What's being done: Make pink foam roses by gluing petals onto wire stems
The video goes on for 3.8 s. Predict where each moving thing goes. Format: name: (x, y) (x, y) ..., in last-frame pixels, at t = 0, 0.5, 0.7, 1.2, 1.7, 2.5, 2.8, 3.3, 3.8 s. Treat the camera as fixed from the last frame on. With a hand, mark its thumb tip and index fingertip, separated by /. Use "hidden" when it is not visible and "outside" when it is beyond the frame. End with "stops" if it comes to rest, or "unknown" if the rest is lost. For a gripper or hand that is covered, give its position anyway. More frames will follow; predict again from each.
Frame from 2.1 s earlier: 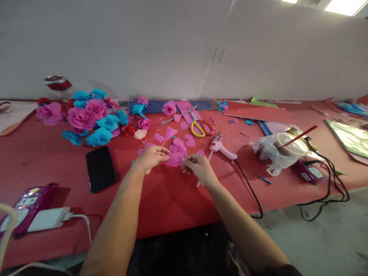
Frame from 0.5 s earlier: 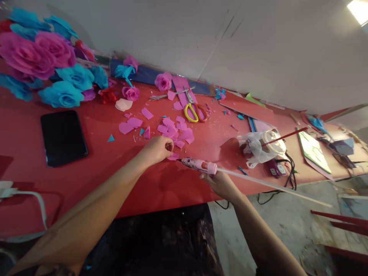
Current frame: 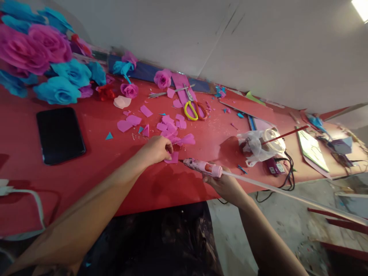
pink hot glue gun: (205, 168) (199, 159) (198, 162) (200, 168) (199, 158) (211, 132) (246, 137) stops
pink foam rose on wire stem: (186, 140) (186, 139) (186, 140) (186, 140) (187, 140) (178, 114) (180, 114) (178, 92) (178, 85)
left hand: (169, 158)/(172, 155) (170, 159)/(172, 155) (170, 159)/(172, 155) (169, 158)/(171, 155) (169, 158)/(171, 154) (168, 142)/(164, 131) (169, 143)/(165, 129) (165, 115)/(168, 119) (173, 110)/(175, 112)
right hand: (200, 174)/(202, 176) (195, 167)/(192, 163) (195, 169)/(192, 165) (196, 175)/(198, 174) (194, 164)/(192, 160) (200, 139)/(195, 129) (173, 142)/(166, 134) (190, 121)/(188, 121) (201, 100)/(199, 103)

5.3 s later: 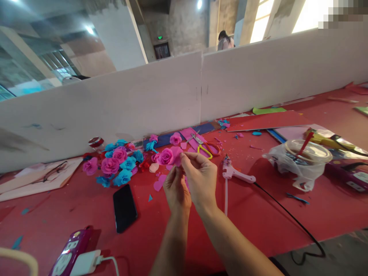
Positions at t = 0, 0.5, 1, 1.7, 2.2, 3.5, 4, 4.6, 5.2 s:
pink foam rose on wire stem: (168, 157) (167, 158) (168, 159) (175, 158) (180, 161) (179, 161) (180, 162) (173, 167) (174, 185)
right hand: (182, 155)/(180, 156) (180, 158)/(179, 159) (189, 160)/(186, 157) (184, 168)/(184, 164) (186, 170)/(184, 171) (186, 177)/(186, 179) (187, 179)/(182, 176) (187, 182)/(180, 183) (182, 185)/(175, 186)

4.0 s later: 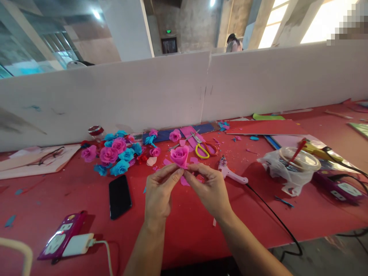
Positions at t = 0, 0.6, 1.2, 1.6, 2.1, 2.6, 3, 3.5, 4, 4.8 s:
pink foam rose on wire stem: (179, 156) (172, 160) (172, 177) (152, 175) (153, 170) (168, 189) (170, 173) (170, 163) (162, 166) (155, 168)
left hand: (182, 170)/(179, 163) (181, 172)/(178, 168) (177, 179)/(174, 170) (167, 177)/(163, 172) (164, 177)/(167, 175) (169, 184)/(172, 181) (168, 177)/(173, 173) (167, 170)/(170, 168) (161, 162)/(165, 162) (160, 166)/(160, 163)
right hand: (185, 172)/(180, 169) (184, 175)/(178, 176) (179, 177)/(173, 177) (171, 181)/(164, 178) (169, 183)/(161, 184) (171, 184)/(165, 190) (169, 181)/(165, 191) (165, 177)/(160, 184) (176, 174)/(172, 166) (193, 196)/(184, 195)

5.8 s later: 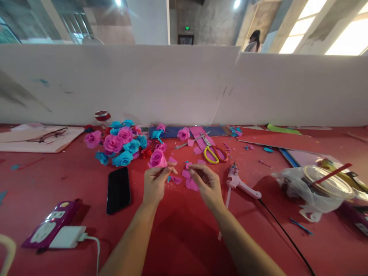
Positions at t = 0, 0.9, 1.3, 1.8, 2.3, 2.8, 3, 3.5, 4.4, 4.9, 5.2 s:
pink foam rose on wire stem: (158, 159) (179, 163) (190, 169) (191, 169) (193, 172) (194, 175) (192, 174) (192, 172) (191, 155) (199, 160) (197, 160)
left hand: (171, 167)/(171, 168) (179, 174)/(179, 178) (189, 180)/(187, 186) (188, 180)/(187, 186) (188, 186)/(189, 192) (189, 189)/(191, 197) (187, 188)/(189, 195) (188, 187)/(189, 193) (181, 160)/(184, 160) (185, 165)/(189, 164) (186, 165)/(188, 166)
right hand: (190, 172)/(187, 169) (185, 181)/(186, 187) (196, 172)/(196, 168) (198, 171)/(201, 173) (204, 169)/(202, 172) (204, 174)/(205, 179) (202, 174)/(202, 176) (201, 172)/(199, 176) (202, 167)/(204, 165) (201, 170)/(198, 165) (200, 172)/(198, 169)

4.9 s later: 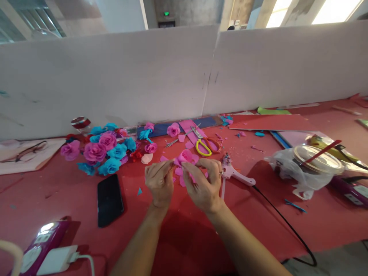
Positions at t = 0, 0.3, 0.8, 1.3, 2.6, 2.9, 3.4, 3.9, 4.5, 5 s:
pink foam rose on wire stem: (186, 158) (184, 158) (185, 161) (190, 163) (181, 167) (179, 167) (169, 165) (175, 169) (168, 175) (167, 176)
left hand: (173, 165)/(177, 163) (174, 165)/(176, 165) (173, 168)/(178, 167) (177, 170)/(181, 168) (172, 168)/(175, 167) (173, 167)/(175, 168) (168, 167)/(168, 165) (175, 167)/(176, 165) (177, 169)/(177, 169) unknown
right hand: (188, 169)/(184, 164) (188, 170)/(184, 169) (182, 175)/(183, 173) (186, 175)/(184, 173) (195, 161)/(193, 163) (193, 162)/(192, 165) (185, 169)/(185, 165) (193, 163)/(189, 166) (180, 181)/(180, 174) (182, 184)/(178, 177)

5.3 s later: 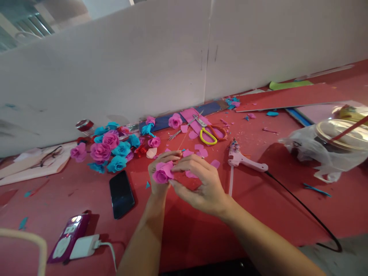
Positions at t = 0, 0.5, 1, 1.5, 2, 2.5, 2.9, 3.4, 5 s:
pink foam rose on wire stem: (163, 172) (171, 172) (175, 171) (179, 171) (179, 172) (173, 167) (172, 164) (173, 162) hidden
right hand: (175, 181)/(172, 174) (186, 173)/(179, 171) (188, 160)/(188, 165) (191, 168)/(182, 164) (185, 163)/(186, 168) (183, 161)/(182, 159) (185, 158)/(186, 151) (183, 165)/(186, 152) (180, 162)/(180, 159)

